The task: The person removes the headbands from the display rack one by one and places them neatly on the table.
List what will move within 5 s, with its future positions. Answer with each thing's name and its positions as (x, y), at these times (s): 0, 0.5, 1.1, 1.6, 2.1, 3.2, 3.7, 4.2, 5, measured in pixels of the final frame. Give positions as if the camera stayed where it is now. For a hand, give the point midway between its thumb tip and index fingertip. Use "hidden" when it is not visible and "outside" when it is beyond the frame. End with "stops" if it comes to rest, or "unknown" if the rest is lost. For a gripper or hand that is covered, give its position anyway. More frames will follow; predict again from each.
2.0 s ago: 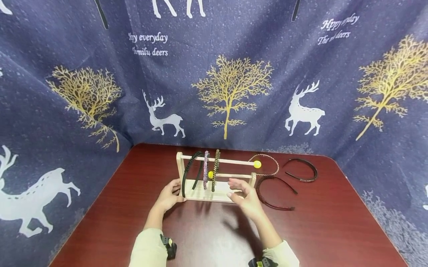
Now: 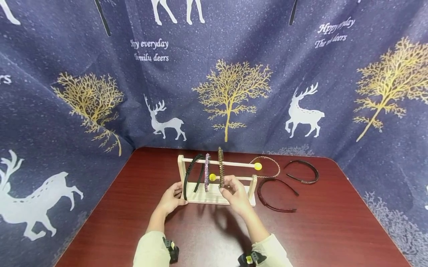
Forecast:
gold beaded headband: (221, 164) (235, 163) (251, 160) (263, 160) (272, 159) (290, 167) (301, 173) (310, 181) (315, 184)
right hand: (221, 188) (233, 186) (247, 184) (257, 184) (263, 183) (285, 187) (298, 192) (310, 200) (320, 204)

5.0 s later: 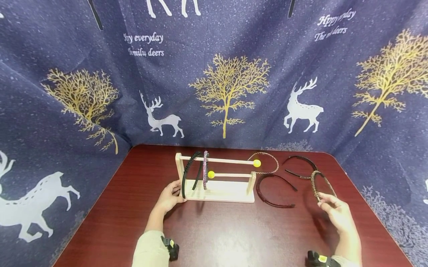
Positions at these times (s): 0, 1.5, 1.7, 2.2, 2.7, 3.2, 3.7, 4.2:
gold beaded headband: (314, 180) (303, 184) stops
right hand: (318, 200) (312, 202) (312, 201) (306, 195) (285, 189) (266, 187) (245, 184) (225, 183)

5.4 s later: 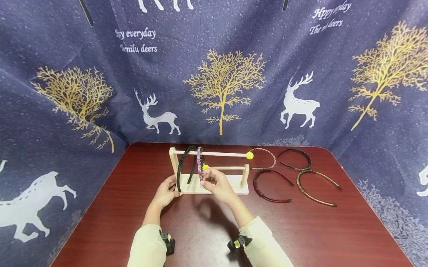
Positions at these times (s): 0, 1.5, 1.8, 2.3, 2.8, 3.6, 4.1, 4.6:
purple beaded headband: (200, 162) (234, 145) (235, 145) (240, 154) (242, 171) (226, 197) (215, 209) (211, 211)
right hand: (201, 181) (229, 170) (230, 171) (236, 181) (242, 197) (237, 221) (231, 229) (230, 232)

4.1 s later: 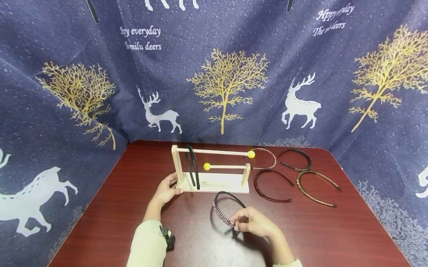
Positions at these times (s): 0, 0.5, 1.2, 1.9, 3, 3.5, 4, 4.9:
black toothed headband: (194, 162) (194, 162) (194, 162) (194, 162) (194, 162) (198, 161) (197, 152) (211, 141)
right hand: (232, 227) (231, 230) (229, 230) (223, 200) (199, 166) (197, 172) (200, 171) (213, 167)

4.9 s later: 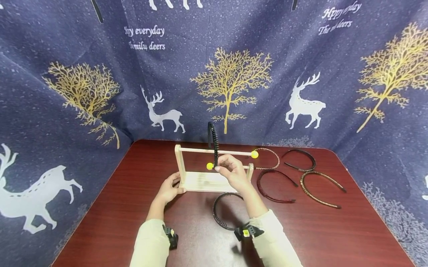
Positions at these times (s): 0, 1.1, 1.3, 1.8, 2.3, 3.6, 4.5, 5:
black toothed headband: (215, 142) (241, 139) (246, 138) (266, 142) (278, 158) (264, 205) (263, 203) (261, 212)
right hand: (216, 167) (237, 166) (242, 166) (262, 169) (277, 184) (284, 231) (287, 231) (287, 241)

